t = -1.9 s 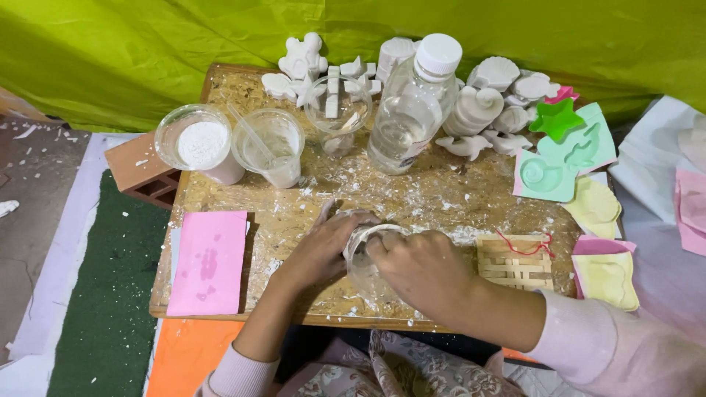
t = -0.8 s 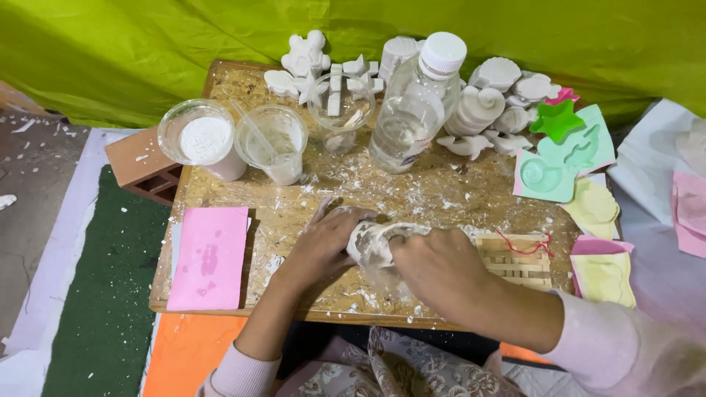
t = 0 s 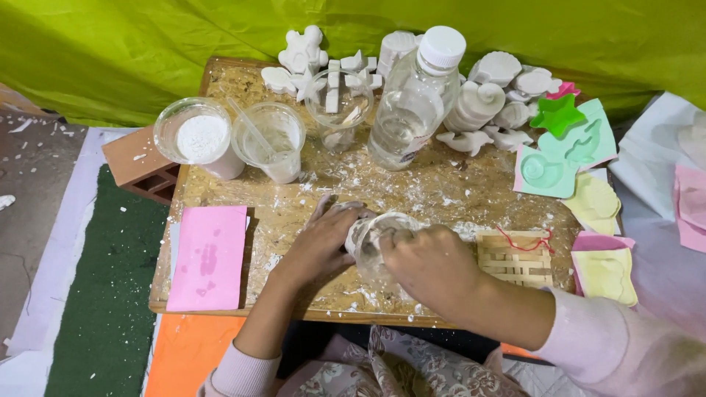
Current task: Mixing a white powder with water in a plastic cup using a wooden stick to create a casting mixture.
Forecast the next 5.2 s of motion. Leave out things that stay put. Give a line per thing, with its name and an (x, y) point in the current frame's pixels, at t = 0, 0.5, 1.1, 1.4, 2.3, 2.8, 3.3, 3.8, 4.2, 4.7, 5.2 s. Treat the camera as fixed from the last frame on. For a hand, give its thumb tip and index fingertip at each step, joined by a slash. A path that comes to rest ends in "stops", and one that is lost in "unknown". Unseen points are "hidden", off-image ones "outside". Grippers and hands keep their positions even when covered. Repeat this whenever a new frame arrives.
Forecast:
wooden stirring stick: hidden hidden hidden (380, 253) (379, 241) (378, 235) hidden hidden hidden hidden hidden
left hand: (362, 266)/(370, 218) (372, 269)/(373, 220) (367, 271)/(372, 220) (368, 270)/(371, 222) (361, 269)/(369, 220) (360, 266)/(369, 219) (363, 260)/(367, 219) (360, 264)/(366, 224) (364, 263)/(367, 222) (363, 264)/(367, 219) (350, 247)/(354, 211)
right hand: (396, 248)/(400, 248) (407, 262)/(408, 264) (390, 246)/(388, 246) (395, 252)/(396, 258) (395, 245)/(394, 246) (400, 244)/(398, 248) (393, 250)/(387, 251) (385, 249)/(381, 247) (384, 253)/(380, 253) (396, 238)/(398, 241) (408, 249)/(411, 252)

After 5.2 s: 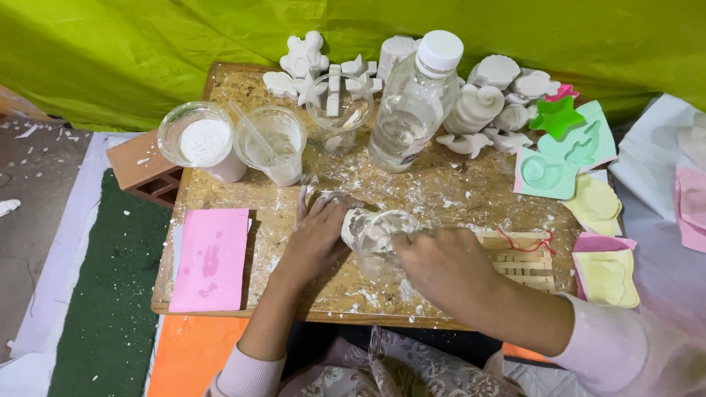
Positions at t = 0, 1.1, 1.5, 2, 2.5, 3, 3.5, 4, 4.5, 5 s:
left hand: (350, 248)/(353, 213) (349, 251)/(356, 216) (353, 253)/(358, 213) (356, 250)/(355, 210) (354, 247)/(360, 215) (352, 254)/(358, 215) (350, 249)/(357, 215) (355, 253)/(363, 212) (361, 255)/(373, 211) (361, 252)/(373, 211)
right hand: (407, 249)/(410, 252) (399, 241)/(397, 243) (395, 240)/(396, 232) (406, 237)/(411, 231) (390, 260)/(399, 265) (391, 240)/(396, 239) (384, 236)/(397, 237) (399, 244)/(404, 247) (383, 237)/(383, 237) (383, 242)/(381, 243)

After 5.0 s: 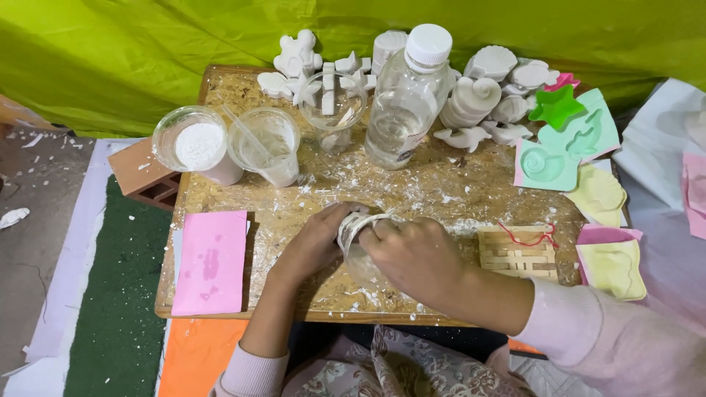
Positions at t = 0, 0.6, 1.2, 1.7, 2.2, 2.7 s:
right hand: (380, 241)/(378, 241) (398, 251)/(399, 252) (388, 242)/(389, 238) (386, 231)/(381, 225) (395, 238)/(398, 240) (391, 253)/(396, 255)

